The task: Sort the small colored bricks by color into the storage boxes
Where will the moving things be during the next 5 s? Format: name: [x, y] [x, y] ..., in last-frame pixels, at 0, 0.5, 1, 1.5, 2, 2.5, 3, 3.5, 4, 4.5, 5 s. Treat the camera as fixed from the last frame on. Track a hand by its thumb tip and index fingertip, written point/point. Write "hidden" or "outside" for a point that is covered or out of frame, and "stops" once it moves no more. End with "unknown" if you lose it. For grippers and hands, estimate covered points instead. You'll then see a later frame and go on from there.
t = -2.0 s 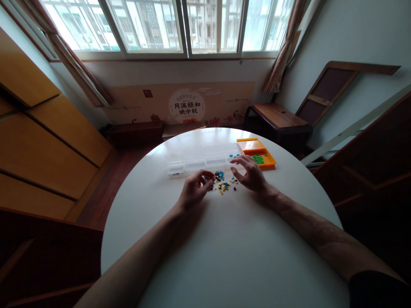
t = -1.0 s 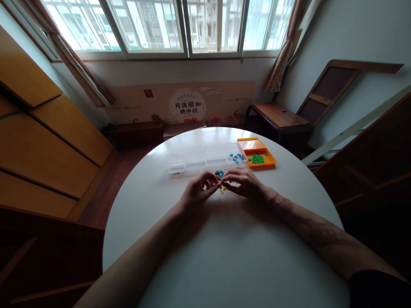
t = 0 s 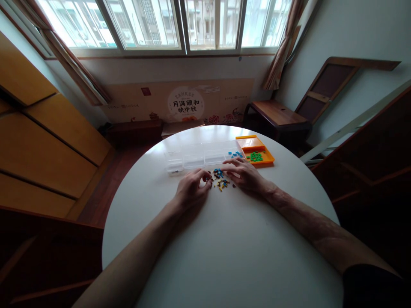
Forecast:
small blue brick: hidden hidden [226, 173] [227, 168] [234, 158] hidden hidden hidden hidden hidden hidden
left hand: [209, 181]/[210, 181] [210, 182]/[211, 181] [210, 182]/[211, 181] [209, 182]/[210, 181] [209, 182]/[210, 181] [210, 182]/[211, 181] [210, 182]/[211, 181] [210, 182]/[211, 181] [214, 183]/[212, 184] stops
right hand: [227, 173]/[221, 171] [228, 175]/[224, 174] [227, 176]/[225, 175] [230, 170]/[227, 171] [237, 161]/[233, 159] [227, 178]/[222, 177] [226, 179]/[225, 180] [227, 178]/[223, 178] [225, 178]/[221, 178] [223, 183]/[218, 183] [222, 182]/[220, 182]

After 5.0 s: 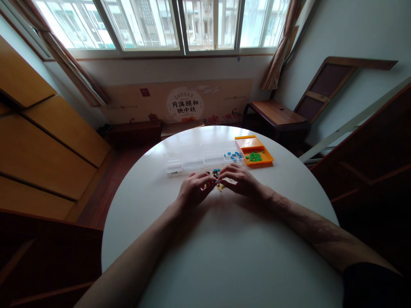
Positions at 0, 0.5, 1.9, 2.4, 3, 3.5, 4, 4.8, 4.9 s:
small blue brick: hidden hidden hidden [229, 167] [221, 178] [218, 181] [219, 180] hidden hidden
right hand: [221, 183]/[219, 183] [221, 182]/[219, 181] [231, 176]/[230, 178] [231, 170]/[229, 172] [222, 182]/[223, 180] [221, 183]/[221, 181] [221, 182]/[221, 184] [233, 162]/[231, 161] [228, 168]/[226, 168]

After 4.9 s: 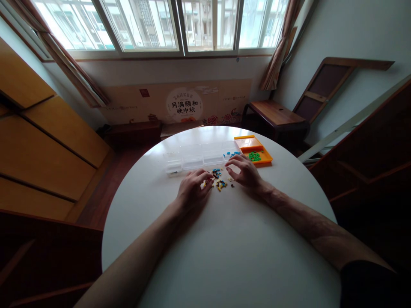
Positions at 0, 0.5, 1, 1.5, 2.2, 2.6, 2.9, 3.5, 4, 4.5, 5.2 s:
small blue brick: hidden hidden [224, 173] [219, 175] [218, 181] [218, 179] [218, 179] [218, 179] [224, 169] hidden hidden
right hand: [227, 168]/[225, 168] [224, 176]/[222, 176] [224, 174]/[225, 175] [222, 178]/[221, 179] [220, 183]/[220, 182] [220, 182]/[220, 182] [219, 182]/[220, 182] [219, 181]/[220, 182] [225, 170]/[225, 171] [233, 160]/[233, 159] [223, 177]/[217, 176]

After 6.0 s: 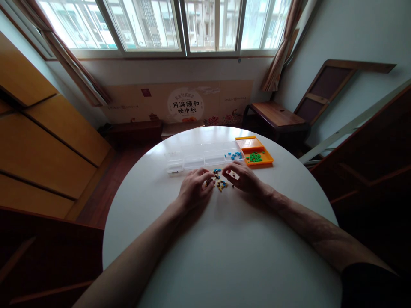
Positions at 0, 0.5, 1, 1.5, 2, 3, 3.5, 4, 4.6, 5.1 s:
small blue brick: [223, 173] [219, 181] [218, 183] [219, 181] [219, 180] hidden hidden hidden hidden hidden
right hand: [225, 175]/[224, 176] [221, 185]/[221, 185] [221, 187]/[219, 187] [222, 185]/[220, 185] [220, 184]/[221, 182] [231, 166]/[229, 165] [226, 184]/[225, 185] [222, 186]/[221, 187] [223, 186]/[220, 188] [223, 180]/[222, 182]

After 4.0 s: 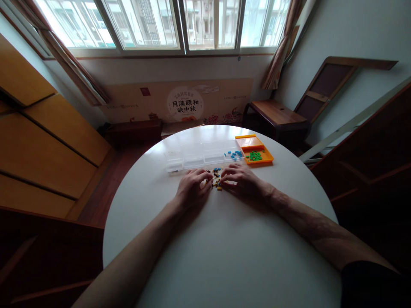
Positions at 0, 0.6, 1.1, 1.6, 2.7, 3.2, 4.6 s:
small blue brick: hidden hidden [221, 176] [236, 157] hidden hidden hidden
small blue brick: hidden hidden hidden hidden [224, 169] [217, 180] hidden
left hand: [211, 181]/[213, 181] [212, 181]/[213, 181] [206, 178]/[207, 178] [202, 179]/[206, 178] [206, 174]/[206, 174] [215, 182]/[213, 183] [197, 179]/[197, 179]
right hand: [222, 185]/[221, 186] [223, 185]/[220, 187] [223, 179]/[222, 180] [239, 158]/[236, 155] [227, 172]/[225, 172] [221, 182]/[220, 182] [236, 161]/[234, 162]

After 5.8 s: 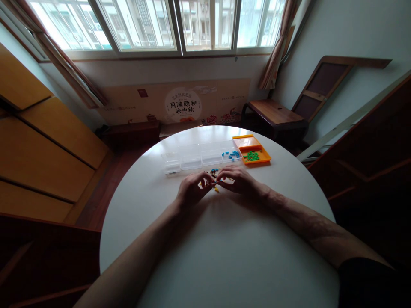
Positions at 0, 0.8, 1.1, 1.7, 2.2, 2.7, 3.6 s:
small blue brick: [216, 181] [237, 156] hidden hidden hidden hidden hidden
small blue brick: hidden hidden hidden [221, 180] [222, 171] [234, 155] hidden
left hand: [215, 184]/[211, 184] [193, 177]/[192, 178] [193, 181]/[189, 181] [199, 185]/[196, 184] [206, 183]/[205, 184] stops
right hand: [218, 183]/[218, 184] [238, 154]/[239, 154] [230, 163]/[229, 164] [223, 180]/[222, 183] [224, 172]/[223, 174] [237, 157]/[232, 153] [219, 171]/[216, 170]

